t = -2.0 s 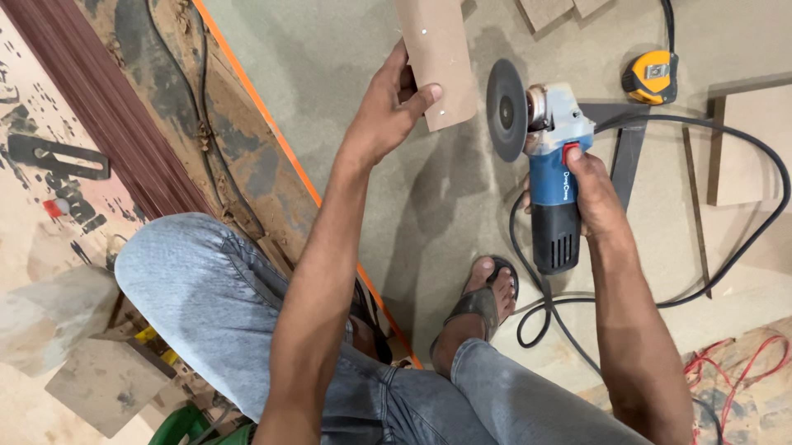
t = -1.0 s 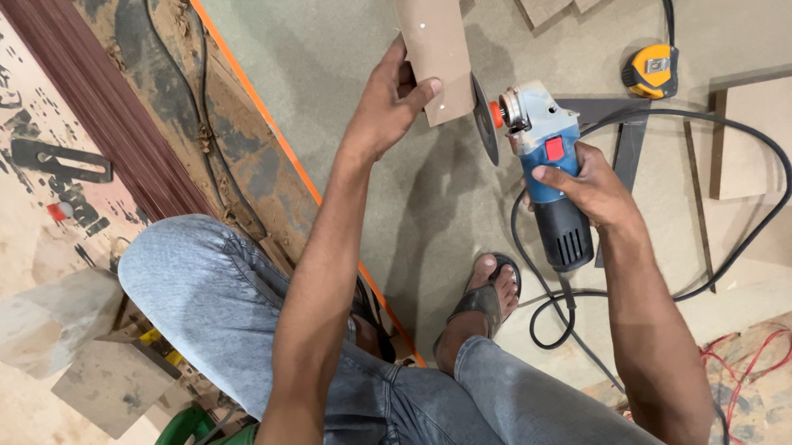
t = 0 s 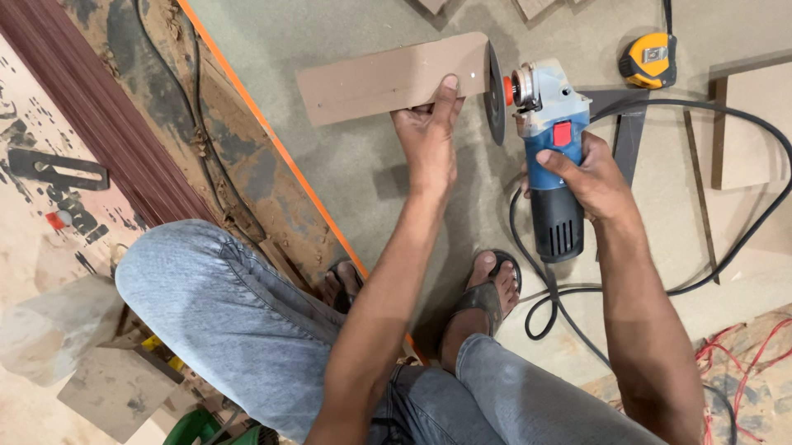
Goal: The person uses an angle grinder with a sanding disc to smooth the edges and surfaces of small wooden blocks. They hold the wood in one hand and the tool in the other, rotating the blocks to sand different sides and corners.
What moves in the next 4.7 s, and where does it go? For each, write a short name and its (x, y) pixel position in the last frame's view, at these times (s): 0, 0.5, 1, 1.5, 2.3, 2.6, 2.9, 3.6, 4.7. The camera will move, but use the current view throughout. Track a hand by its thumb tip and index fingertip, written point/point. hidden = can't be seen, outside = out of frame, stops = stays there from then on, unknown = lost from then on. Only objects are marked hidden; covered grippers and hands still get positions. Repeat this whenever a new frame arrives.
blue and black angle grinder: (553, 153) (553, 170) (561, 162) (549, 160) (549, 157) (547, 155) (542, 161) (562, 157) (577, 151)
small wooden block with rounded corners: (394, 79) (378, 59) (402, 42) (431, 48) (384, 37) (386, 55) (379, 45) (381, 46) (431, 89)
left hand: (451, 84)/(417, 75) (439, 82)/(410, 58) (427, 91)/(408, 45) (434, 106)/(423, 52) (434, 73)/(412, 51) (442, 74)/(419, 59) (439, 63)/(412, 45) (434, 100)/(415, 58) (443, 100)/(424, 75)
right hand: (539, 156)/(535, 145) (557, 163)/(538, 159) (554, 171)/(547, 154) (541, 170)/(534, 153) (540, 165)/(535, 149) (534, 163)/(529, 150) (530, 170)/(526, 155) (548, 167)/(543, 145) (602, 144)/(562, 122)

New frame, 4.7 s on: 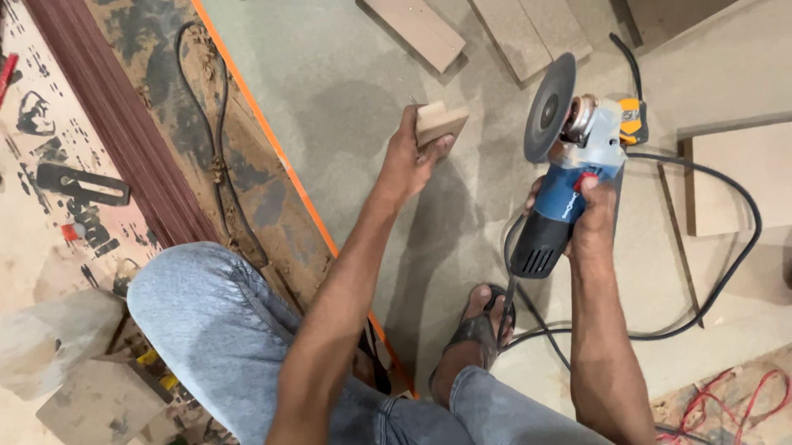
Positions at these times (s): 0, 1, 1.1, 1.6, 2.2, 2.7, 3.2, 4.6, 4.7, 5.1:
blue and black angle grinder: (569, 183) (536, 211) (536, 210) (535, 208) (536, 209) (541, 213) (541, 214) (534, 204) (530, 202) (586, 186)
small wooden block with rounded corners: (439, 125) (427, 175) (427, 176) (432, 179) (430, 178) (418, 173) (419, 176) (434, 175) (435, 172) (400, 186)
left hand: (450, 134)/(434, 113) (442, 128)/(440, 134) (442, 132)/(439, 141) (447, 132)/(439, 138) (446, 135)/(438, 143) (439, 136)/(432, 140) (439, 139)/(433, 143) (445, 127)/(445, 130) (444, 124)/(444, 129) (419, 144)/(412, 149)
right hand: (591, 176)/(556, 159) (524, 214)/(521, 202) (524, 211)/(519, 204) (522, 208)/(518, 200) (524, 211)/(520, 200) (528, 217)/(521, 202) (529, 220)/(522, 206) (520, 204)/(517, 198) (517, 203)/(515, 196) (566, 192)/(574, 175)

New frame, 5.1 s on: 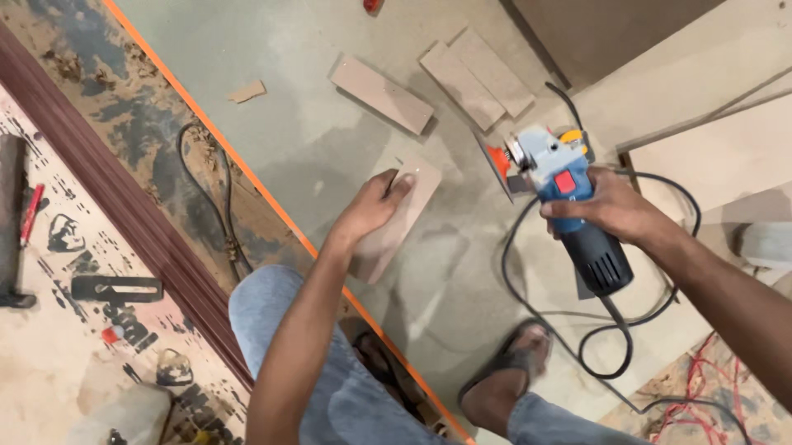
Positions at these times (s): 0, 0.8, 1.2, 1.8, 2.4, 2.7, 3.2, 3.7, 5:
blue and black angle grinder: (566, 198) (513, 204) (516, 207) (517, 207) (517, 202) (520, 200) (521, 196) (518, 192) (516, 207)
small wooden block with rounded corners: (396, 219) (379, 172) (382, 177) (386, 173) (397, 176) (402, 177) (417, 175) (434, 169) (385, 184)
left hand: (408, 179)/(403, 183) (406, 143)/(396, 158) (412, 147)/(403, 149) (415, 146)/(405, 151) (421, 141)/(418, 151) (422, 141)/(423, 145) (427, 135)/(418, 134) (430, 126)/(438, 129) (414, 154)/(401, 152)
right hand: (548, 206)/(554, 188) (501, 208)/(497, 201) (504, 210)/(498, 202) (505, 212)/(500, 205) (505, 205)/(503, 202) (508, 203)/(504, 198) (509, 196)/(505, 189) (504, 190)/(499, 183) (506, 214)/(499, 206)

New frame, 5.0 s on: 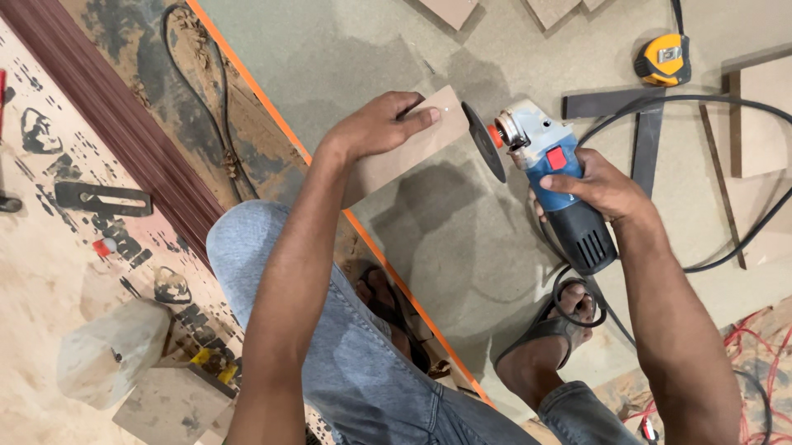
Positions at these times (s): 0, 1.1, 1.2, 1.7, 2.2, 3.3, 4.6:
blue and black angle grinder: (556, 177) (559, 167) (559, 165) (563, 159) (561, 158) (558, 188) (557, 186)
small wooden block with rounded corners: (403, 148) (415, 142) (416, 141) (442, 144) (459, 142) (401, 147) (410, 148)
left hand: (438, 114)/(422, 107) (438, 97)/(430, 90) (440, 98)/(426, 88) (449, 89)/(439, 83) (452, 92)/(460, 98) (434, 123)/(414, 133) (439, 109)/(433, 117)
right hand: (543, 186)/(534, 173) (546, 173)/(539, 161) (546, 171)/(540, 159) (549, 164)/(542, 150) (549, 162)/(541, 148) (552, 199)/(536, 181) (545, 195)/(535, 177)

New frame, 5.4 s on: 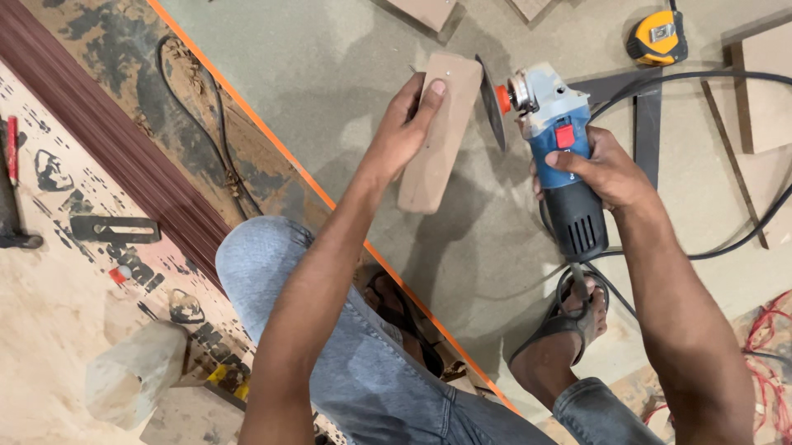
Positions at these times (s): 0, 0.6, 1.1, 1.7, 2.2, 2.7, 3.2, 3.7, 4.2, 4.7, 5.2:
small wooden block with rounded corners: (441, 132) (428, 115) (410, 124) (402, 131) (403, 136) (402, 135) (414, 137) (432, 128) (454, 120) (418, 119) (389, 128)
left hand: (438, 85)/(444, 80) (424, 63)/(439, 71) (432, 86)/(427, 93) (429, 95)/(419, 105) (433, 103)/(423, 109) (437, 104)/(425, 112) (435, 95)/(426, 96) (433, 74)/(427, 70) (440, 69)/(452, 66) (430, 78)/(435, 73) (430, 97)/(414, 90)
right hand: (550, 160)/(539, 145) (549, 163)/(541, 140) (567, 149)/(547, 134) (584, 128)/(546, 139) (554, 175)/(544, 152) (548, 174)/(543, 155) (552, 166)/(544, 151) (556, 153)/(547, 139) (546, 151)/(535, 135) (551, 159)/(544, 129) (540, 174)/(534, 158)

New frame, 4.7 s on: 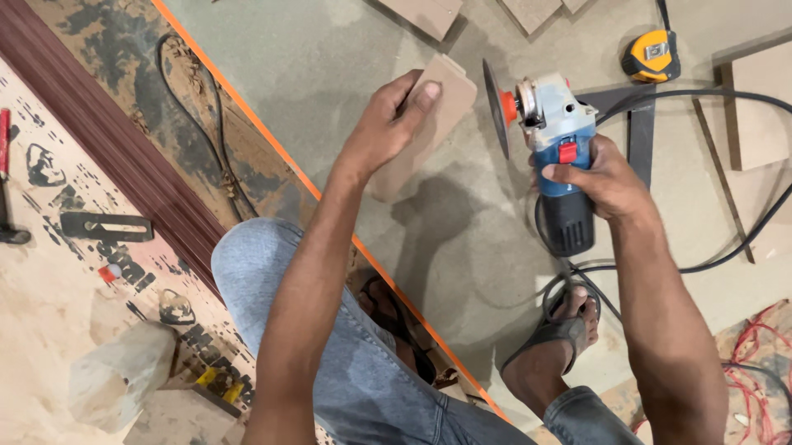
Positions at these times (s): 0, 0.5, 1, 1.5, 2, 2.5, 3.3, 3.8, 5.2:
blue and black angle grinder: (563, 158) (550, 177) (546, 168) (528, 164) (545, 164) (543, 172) (538, 170) stops
small wooden block with rounded corners: (422, 129) (392, 136) (416, 138) (436, 125) (391, 130) (389, 134) (387, 139) (393, 131) (436, 122)
left hand: (435, 90)/(440, 84) (434, 108)/(418, 100) (435, 88)/(420, 100) (429, 70)/(428, 74) (427, 96)/(415, 86) (426, 101)/(414, 97) (433, 112)/(416, 112) (426, 95)/(416, 96) (425, 63)/(431, 78)
right hand: (549, 173)/(543, 143) (538, 187)/(532, 171) (532, 171)/(530, 158) (510, 168)/(510, 157) (549, 152)/(526, 152) (551, 153)/(525, 162) (531, 178)/(523, 164) (534, 177)/(528, 164) (528, 173)/(521, 155)

